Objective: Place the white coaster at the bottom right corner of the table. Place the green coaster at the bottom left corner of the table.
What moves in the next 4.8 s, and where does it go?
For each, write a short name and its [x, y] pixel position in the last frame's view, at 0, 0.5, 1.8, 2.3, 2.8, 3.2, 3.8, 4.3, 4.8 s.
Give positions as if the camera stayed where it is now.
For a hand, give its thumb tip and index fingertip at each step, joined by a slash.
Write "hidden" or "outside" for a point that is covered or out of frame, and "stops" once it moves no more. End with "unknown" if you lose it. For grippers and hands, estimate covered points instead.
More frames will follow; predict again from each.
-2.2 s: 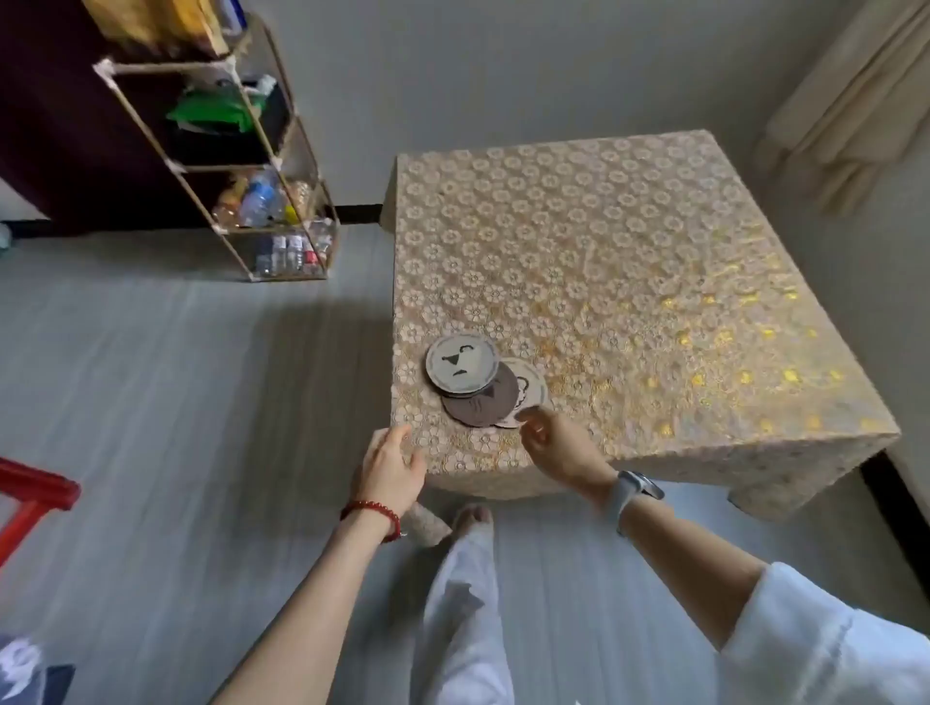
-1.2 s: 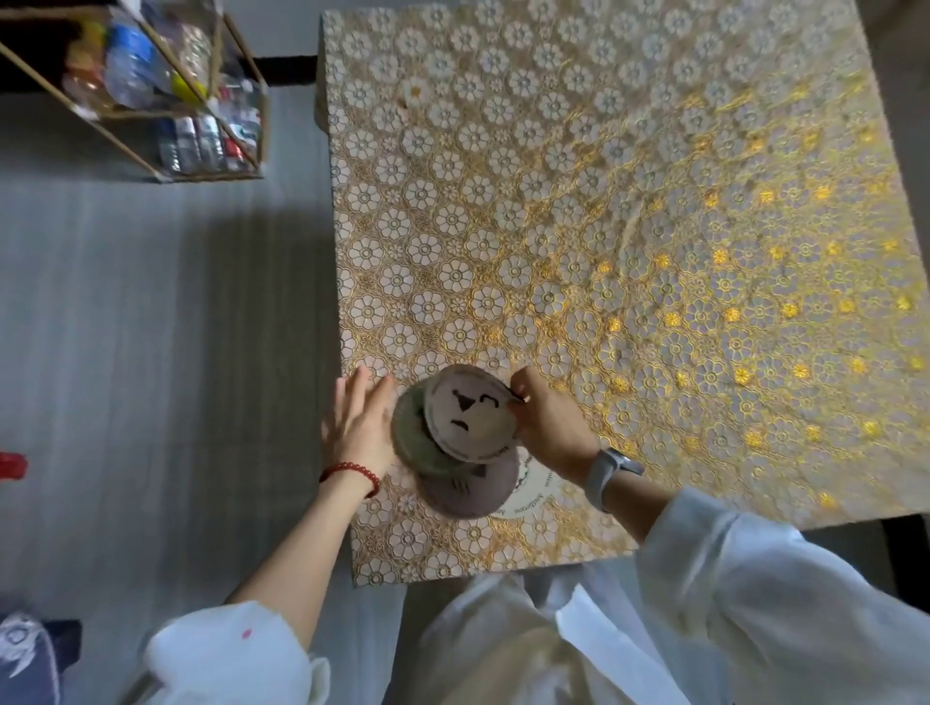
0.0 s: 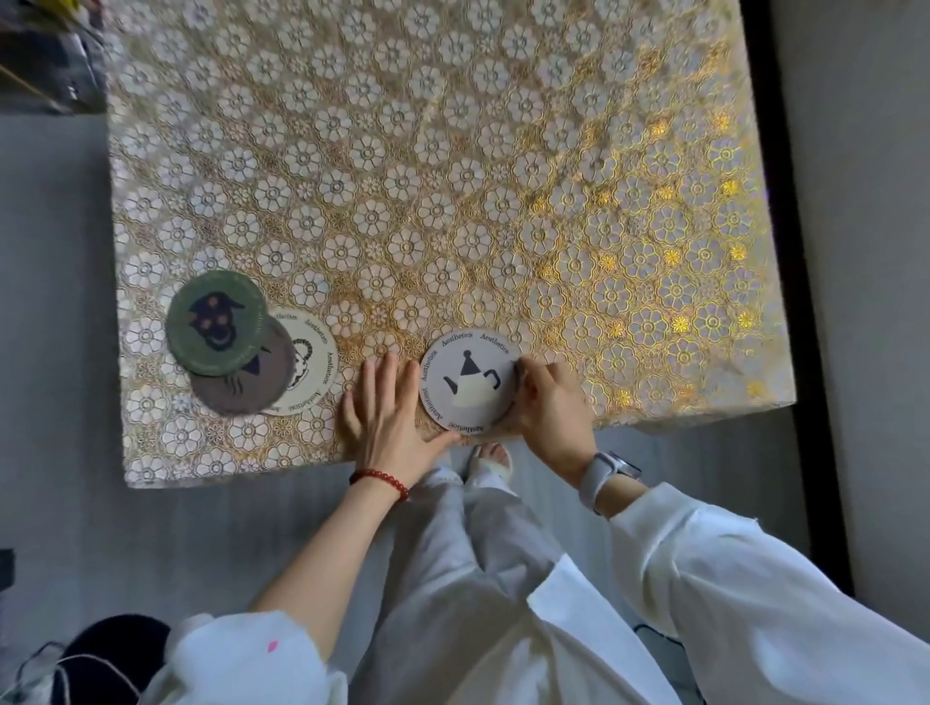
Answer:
left hand: [460, 432]/[411, 357] [450, 432]/[412, 358] [451, 427]/[415, 353] [448, 429]/[411, 355] [449, 427]/[412, 354] [450, 427]/[411, 354] [203, 450]/[199, 425] outside outside
right hand: [523, 384]/[521, 356] [518, 392]/[518, 359] [517, 398]/[519, 360] [518, 405]/[519, 357] [520, 405]/[519, 356] [514, 405]/[517, 355] [311, 430]/[304, 413] outside [82, 313]/[106, 292]

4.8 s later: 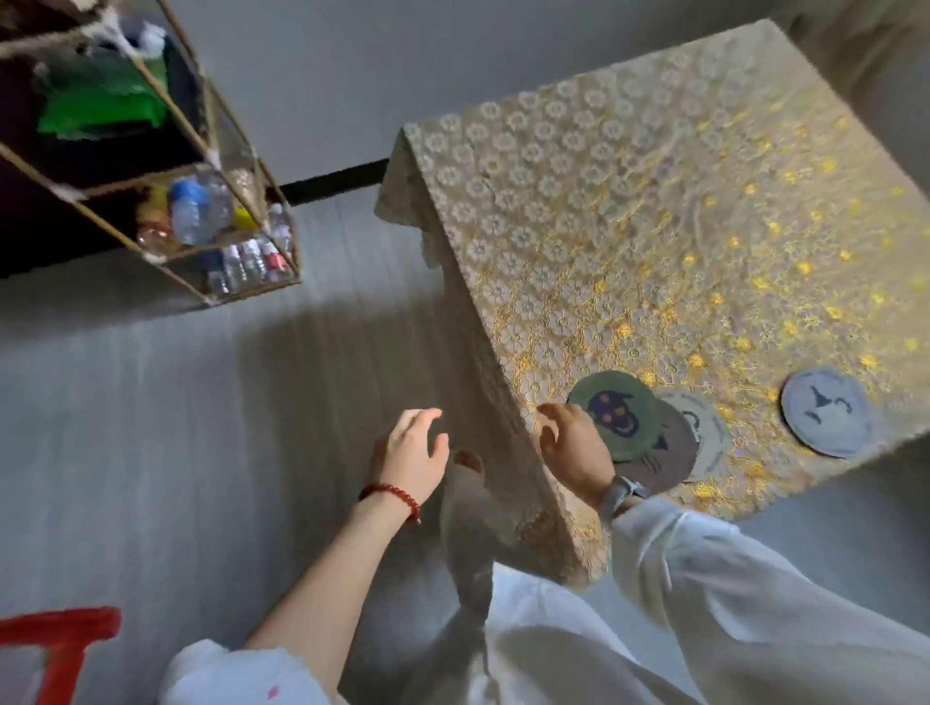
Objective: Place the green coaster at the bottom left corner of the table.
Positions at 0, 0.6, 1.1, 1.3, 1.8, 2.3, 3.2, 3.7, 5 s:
green coaster with teapot design: [616, 414] [609, 417] [569, 312] [553, 291] [545, 315] [532, 304] [527, 304] [527, 304] [528, 293]
brown coaster with coffee cup design: [658, 448] [658, 448] [658, 448] [658, 448] [658, 448] [658, 448] [658, 448] [658, 448] [649, 380]
left hand: [439, 433]/[438, 412] [516, 345]/[539, 314] [509, 298]/[530, 289] [491, 285]/[517, 268] [487, 301]/[518, 272] [496, 304]/[538, 267] [491, 303]/[532, 267] [491, 301]/[532, 268] [582, 312]/[623, 289]
right hand: [547, 426]/[540, 408] [606, 427]/[658, 445] [604, 318]/[600, 282] [580, 290]/[601, 270] [559, 330]/[577, 328] [547, 323]/[571, 309] [529, 326]/[552, 312] [532, 326]/[551, 318] [690, 377]/[705, 368]

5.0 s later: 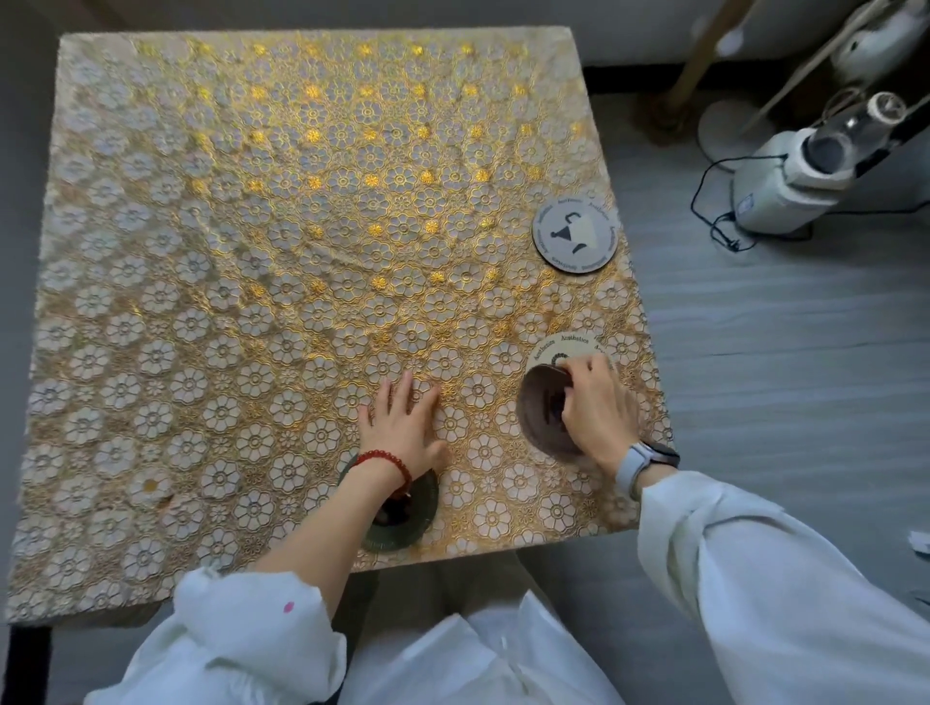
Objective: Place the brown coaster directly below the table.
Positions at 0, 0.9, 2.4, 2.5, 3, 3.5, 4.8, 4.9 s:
brown coaster with coffee cup design: [552, 411] outside [139, 272] [146, 273] [167, 278] stops
left hand: [447, 437]/[434, 381] outside [126, 238]/[168, 224] [140, 243]/[186, 228] [135, 255]/[185, 238] [136, 261]/[188, 235] [147, 273]/[209, 245] [147, 272]/[210, 245]
right hand: [574, 385]/[566, 363] outside [149, 290]/[188, 292] [157, 292]/[193, 294] [183, 304]/[218, 284] [185, 302]/[218, 282] [141, 310]/[206, 317] [141, 309]/[207, 315]

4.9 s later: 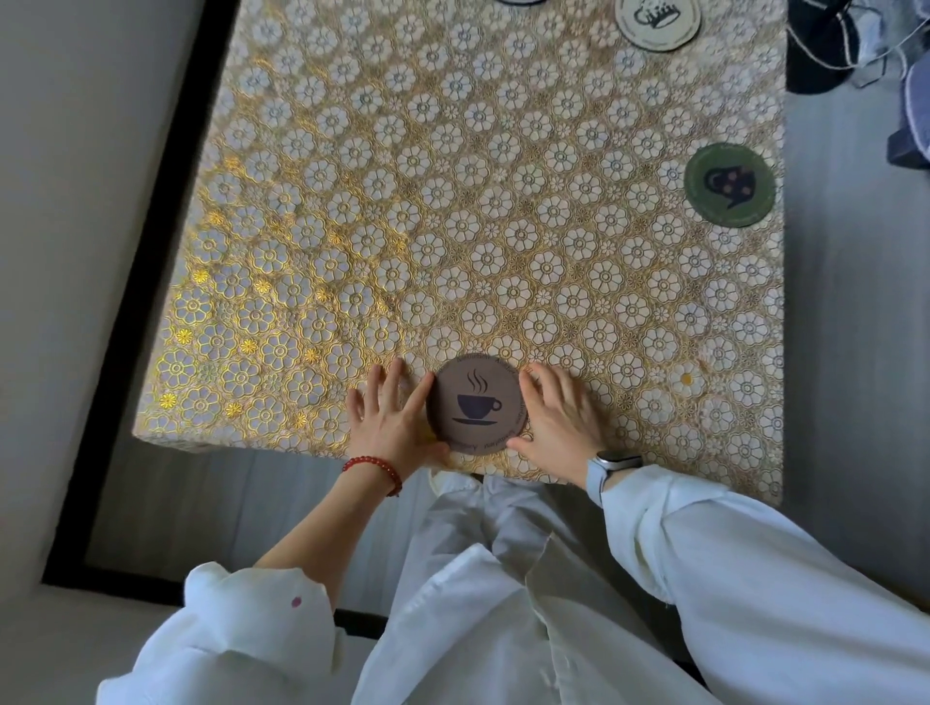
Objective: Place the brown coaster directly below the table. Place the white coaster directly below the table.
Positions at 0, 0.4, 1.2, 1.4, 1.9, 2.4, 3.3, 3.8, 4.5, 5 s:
left hand: [447, 443]/[427, 368] [433, 424]/[423, 369] [452, 438]/[430, 368] [452, 437]/[431, 369] [372, 404]/[354, 357] [13, 377]/[13, 345] [10, 39]/[38, 33] outside outside outside
right hand: [504, 435]/[521, 366] [518, 410]/[519, 368] [524, 417]/[521, 377] [526, 417]/[522, 377] [477, 363]/[468, 335] [134, 343]/[135, 317] [121, 91]/[144, 78] [307, 36]/[283, 21] [635, 19]/[655, 28] [663, 18]/outside

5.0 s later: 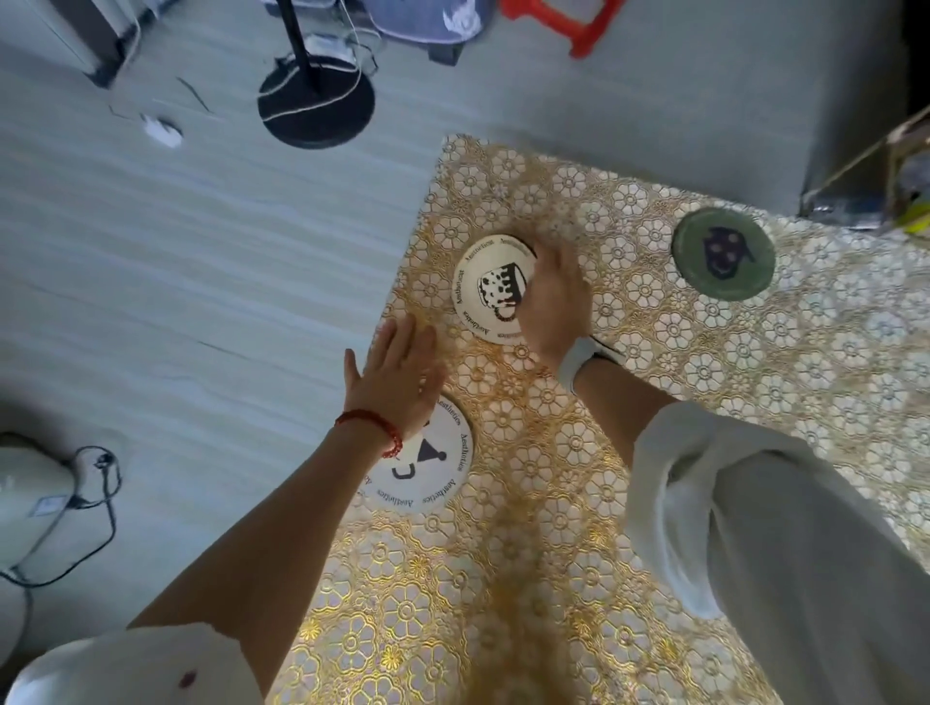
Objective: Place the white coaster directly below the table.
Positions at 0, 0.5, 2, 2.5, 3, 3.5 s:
cream coaster with mug design: [500, 289] [585, 532] outside outside stops
left hand: [442, 361]/[428, 318] [469, 570]/[455, 510] outside outside outside outside
right hand: [532, 283]/[532, 231] [642, 512]/[627, 468] outside outside outside outside

